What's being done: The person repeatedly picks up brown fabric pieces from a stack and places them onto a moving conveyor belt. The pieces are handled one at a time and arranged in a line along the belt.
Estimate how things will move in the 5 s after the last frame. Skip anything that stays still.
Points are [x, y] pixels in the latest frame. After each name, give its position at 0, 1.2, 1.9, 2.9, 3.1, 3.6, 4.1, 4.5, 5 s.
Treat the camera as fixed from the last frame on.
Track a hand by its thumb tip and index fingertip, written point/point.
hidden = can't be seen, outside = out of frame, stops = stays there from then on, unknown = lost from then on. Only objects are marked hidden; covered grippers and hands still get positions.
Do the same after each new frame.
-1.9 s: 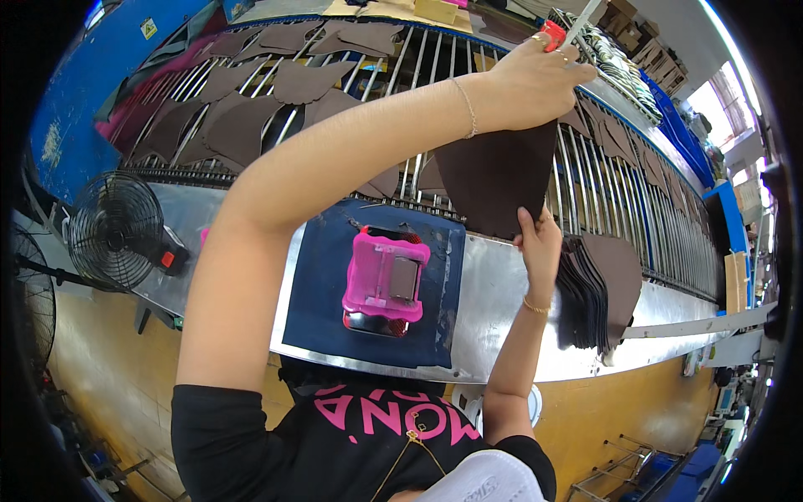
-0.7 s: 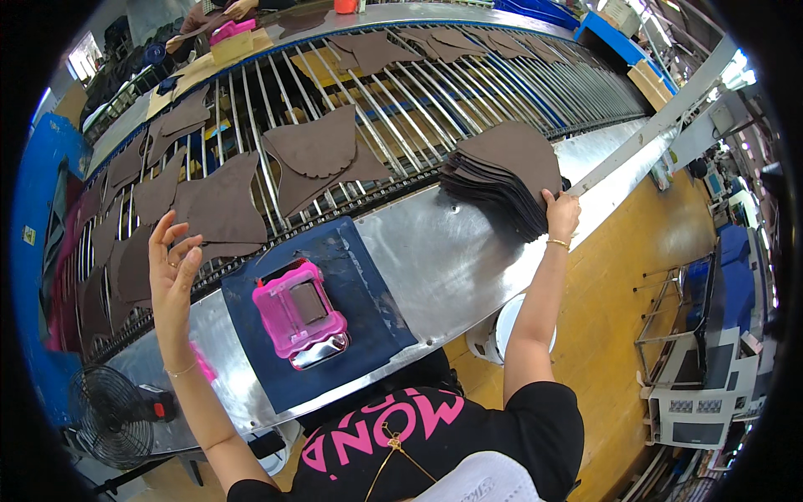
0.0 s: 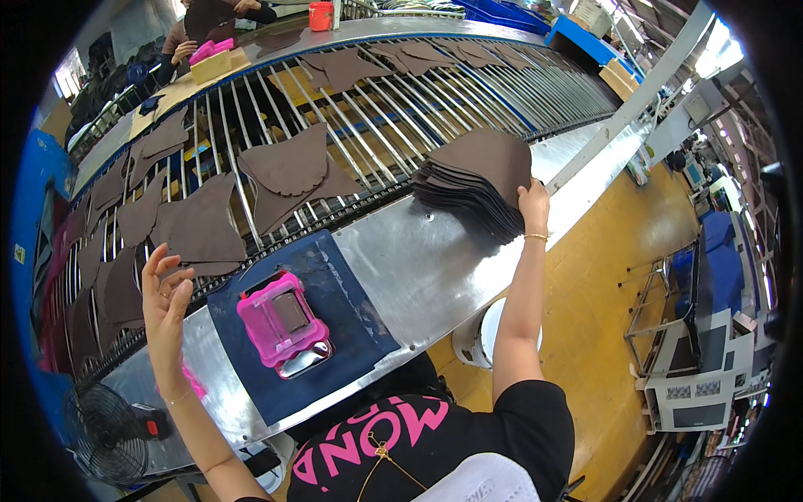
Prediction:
brown fabric piece: [489, 161] [240, 280] [402, 186] [281, 173] [250, 189] stops
brown fabric piece: hidden [482, 162] [482, 162] [482, 162] [462, 113] [199, 224] [293, 273] [430, 239] [351, 201]
left hand: [187, 281]/[166, 245] [187, 350]/[185, 348] [357, 175]/[345, 174] [253, 185]/[234, 184] [260, 210]/[244, 190] [123, 339]/[125, 333] [214, 334]/[213, 330] [317, 304]/[313, 283] [295, 204]/[293, 198]
right hand: [519, 186]/[529, 180] [334, 288]/[326, 285] [504, 198]/[498, 189] [519, 181]/[530, 181] [513, 156]/[511, 153] [283, 288]/[280, 279] [362, 279]/[358, 276] [491, 233]/[491, 224] [423, 133]/[414, 115]

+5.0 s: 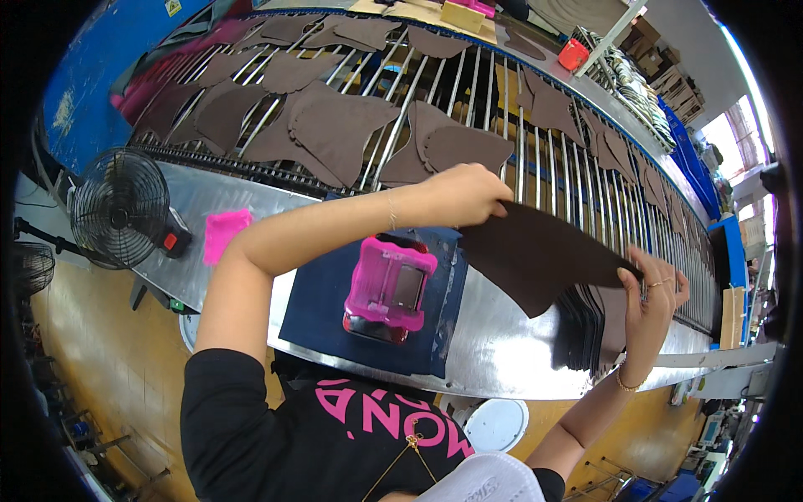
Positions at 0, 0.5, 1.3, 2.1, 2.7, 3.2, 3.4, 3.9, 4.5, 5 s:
brown fabric piece: [537, 255] [421, 87] [403, 92] stops
brown fabric piece: [614, 321] [614, 321] [614, 321] [614, 321] [647, 283] [435, 156] [368, 181] [478, 298] [584, 215] [535, 204]
left hand: [496, 212]/[496, 204] [395, 104]/[395, 100] [375, 111]/[365, 117] [341, 173]/[344, 166] [367, 177]/[370, 167] [276, 164]/[282, 164] [238, 185]/[239, 184] [372, 256]/[370, 250] [414, 224]/[424, 198] [302, 202]/[307, 182]
right hand: [630, 269]/[637, 251] [609, 329]/[615, 325] [608, 342]/[615, 355] [604, 332]/[616, 348] [639, 326]/[643, 322] [456, 275]/[463, 254] [422, 272]/[423, 259] [497, 335]/[500, 328] [612, 271]/[612, 260] [562, 235]/[565, 229]

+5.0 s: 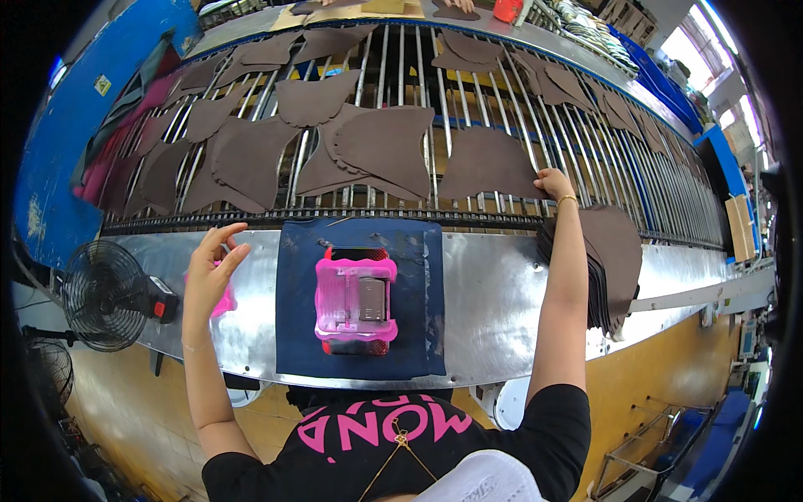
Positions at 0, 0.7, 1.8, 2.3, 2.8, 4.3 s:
brown fabric piece: [489, 164] [491, 183] stops
brown fabric piece: [615, 254] [615, 254] [401, 199] [351, 152] [317, 178] [488, 150]
left hand: [246, 249]/[245, 228] [273, 254]/[273, 225] [243, 183]/[249, 165] [240, 197]/[301, 209] [186, 258]/[187, 245] [292, 192]/[279, 152]
right hand: [532, 186]/[534, 178] [610, 280]/[622, 295] [400, 250]/[411, 235] [404, 225]/[423, 152] [380, 274]/[379, 265] [539, 178]/[539, 167]

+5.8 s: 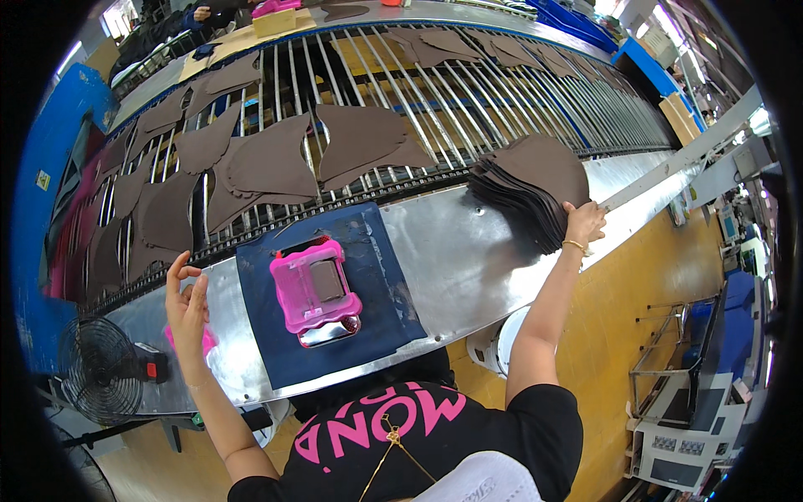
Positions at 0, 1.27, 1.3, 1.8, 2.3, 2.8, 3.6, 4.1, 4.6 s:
brown fabric piece: [548, 169] [274, 247] [289, 247] [484, 230] [420, 150] [360, 102] [310, 136] stops
left hand: [202, 278]/[187, 253] [212, 301]/[211, 296] [222, 298]/[221, 294] [372, 263]/[363, 257] [374, 85]/[371, 39] [152, 260]/[167, 228] [210, 245]/[214, 238] [239, 236]/[215, 229] [252, 239]/[226, 214]
right hand: [568, 204]/[590, 211] [370, 263]/[366, 258] [381, 263]/[377, 258] [527, 273]/[533, 266] [514, 152]/[514, 158] [386, 133]/[396, 119] [412, 167]/[417, 166] [425, 185]/[427, 184] [449, 195]/[449, 196]

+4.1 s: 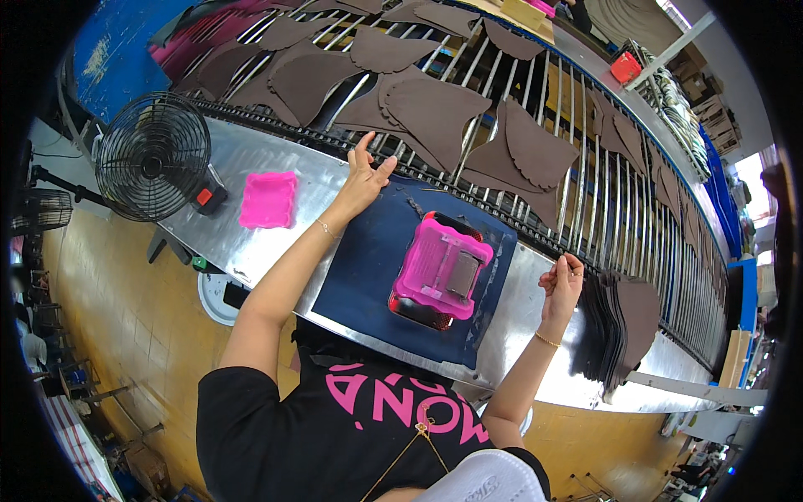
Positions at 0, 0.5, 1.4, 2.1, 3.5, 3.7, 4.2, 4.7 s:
brown fabric piece: [639, 320] [639, 320] [639, 320] [639, 320] [639, 320] [639, 320] [652, 196] [453, 144]
left hand: [392, 160]/[371, 134] [402, 173]/[397, 132] [330, 146]/[358, 153] [315, 155]/[348, 155] [286, 153]/[332, 135] [291, 156]/[337, 140] [384, 161]/[401, 127] [285, 167]/[286, 162]
right hand: [564, 257]/[564, 256] [573, 279]/[570, 278] [625, 361]/[625, 368] [628, 359]/[638, 373] [629, 364]/[634, 363] [632, 356]/[640, 356] [649, 307]/[657, 297] [470, 265]/[479, 254]

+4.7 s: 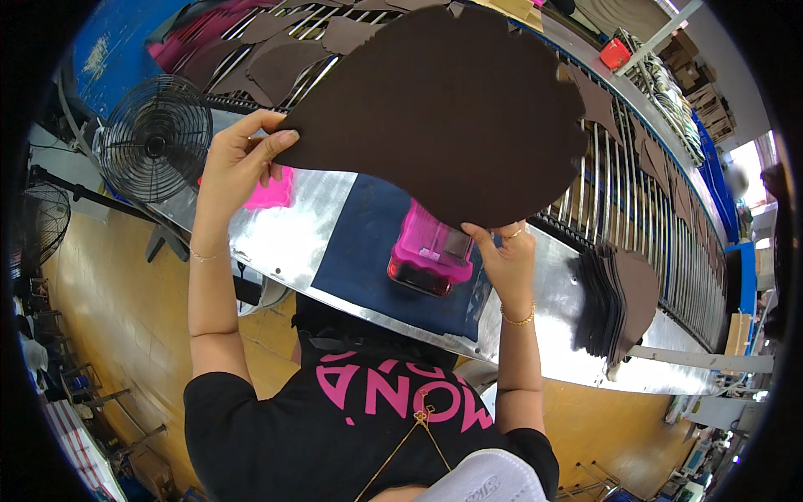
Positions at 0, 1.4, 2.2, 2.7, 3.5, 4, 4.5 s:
brown fabric piece: [445, 115] [534, 132] [493, 119] stops
brown fabric piece: [637, 295] [637, 295] [637, 295] [661, 274] [461, 123] [553, 262] [607, 258]
left hand: [289, 135]/[289, 131] [494, 108]/[488, 100] [473, 123]/[464, 102] [467, 154]/[467, 140] [326, 120]/[323, 119] [444, 221]/[441, 212] [578, 207]/[598, 185]
right hand: [467, 229]/[475, 218] [634, 336]/[638, 345] [622, 331]/[633, 347] [665, 314]/[664, 314] [474, 231]/[475, 223] [551, 309]/[555, 301] [670, 306]/[672, 298]

